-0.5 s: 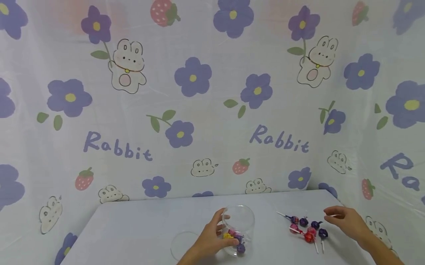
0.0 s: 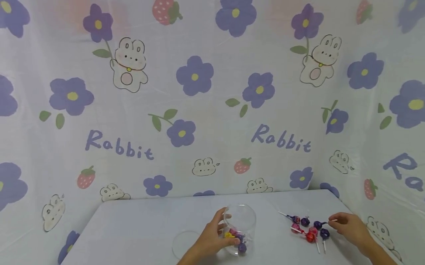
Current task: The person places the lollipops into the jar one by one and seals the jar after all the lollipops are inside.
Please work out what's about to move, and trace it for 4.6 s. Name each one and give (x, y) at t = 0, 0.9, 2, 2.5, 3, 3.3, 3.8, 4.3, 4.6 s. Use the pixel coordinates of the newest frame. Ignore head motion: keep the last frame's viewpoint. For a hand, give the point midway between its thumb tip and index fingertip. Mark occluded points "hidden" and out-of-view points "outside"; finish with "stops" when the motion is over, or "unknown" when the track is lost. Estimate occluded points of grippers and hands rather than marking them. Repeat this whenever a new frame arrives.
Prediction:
purple lollipop: (318, 225) (311, 209) (287, 199) (273, 198) (256, 201) (245, 204) (235, 213) (231, 223) (232, 229)
right hand: (321, 214) (317, 199) (292, 189) (281, 188) (264, 189) (254, 190) (244, 197) (238, 204) (237, 208)

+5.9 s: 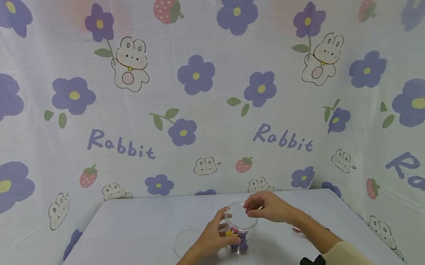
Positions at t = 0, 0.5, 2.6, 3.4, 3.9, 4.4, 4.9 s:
purple lollipop: hidden hidden (326, 233) (323, 227) (319, 218) (304, 204) (279, 199)
right hand: (246, 203) (260, 204) (317, 232) (322, 227) (317, 215) (304, 202) (282, 197)

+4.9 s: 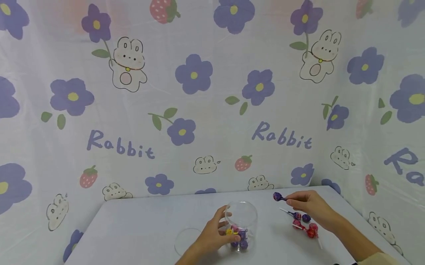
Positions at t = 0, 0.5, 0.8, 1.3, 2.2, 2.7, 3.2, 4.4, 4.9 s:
purple lollipop: (278, 197) (256, 197) (244, 202) (240, 208) (243, 224) stops
right hand: (282, 195) (261, 193) (252, 196) (247, 201) (247, 201) (258, 201) (272, 206) (316, 233) unknown

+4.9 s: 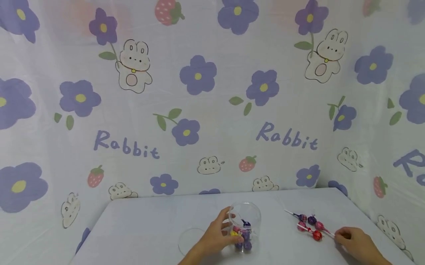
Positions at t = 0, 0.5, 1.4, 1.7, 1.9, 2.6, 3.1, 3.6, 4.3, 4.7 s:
pink lollipop: (319, 222) (318, 216) (279, 199) (266, 201) (258, 203) (238, 213) (236, 230) stops

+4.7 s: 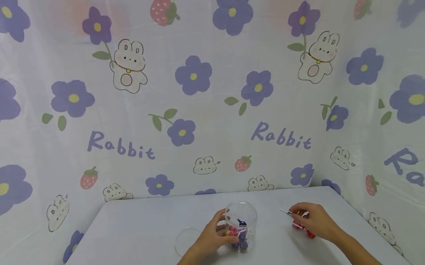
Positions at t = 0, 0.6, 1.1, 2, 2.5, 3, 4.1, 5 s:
red lollipop: (311, 235) hidden hidden (280, 215) (268, 207) (253, 202) hidden (251, 235)
right hand: (286, 207) (289, 216) (289, 217) (288, 202) (278, 194) (266, 190) (245, 191) (263, 190)

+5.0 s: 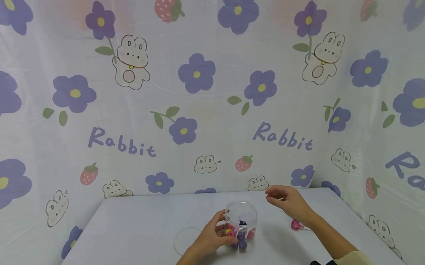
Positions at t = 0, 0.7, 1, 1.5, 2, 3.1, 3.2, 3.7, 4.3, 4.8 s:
pink lollipop: (296, 225) (296, 225) (296, 225) (296, 225) (296, 225) (285, 213) (281, 211) (269, 205) (247, 203) (238, 208)
right hand: (264, 190) (283, 193) (294, 201) (303, 219) (302, 221) (293, 207) (290, 206) (278, 199) (259, 195) (250, 198)

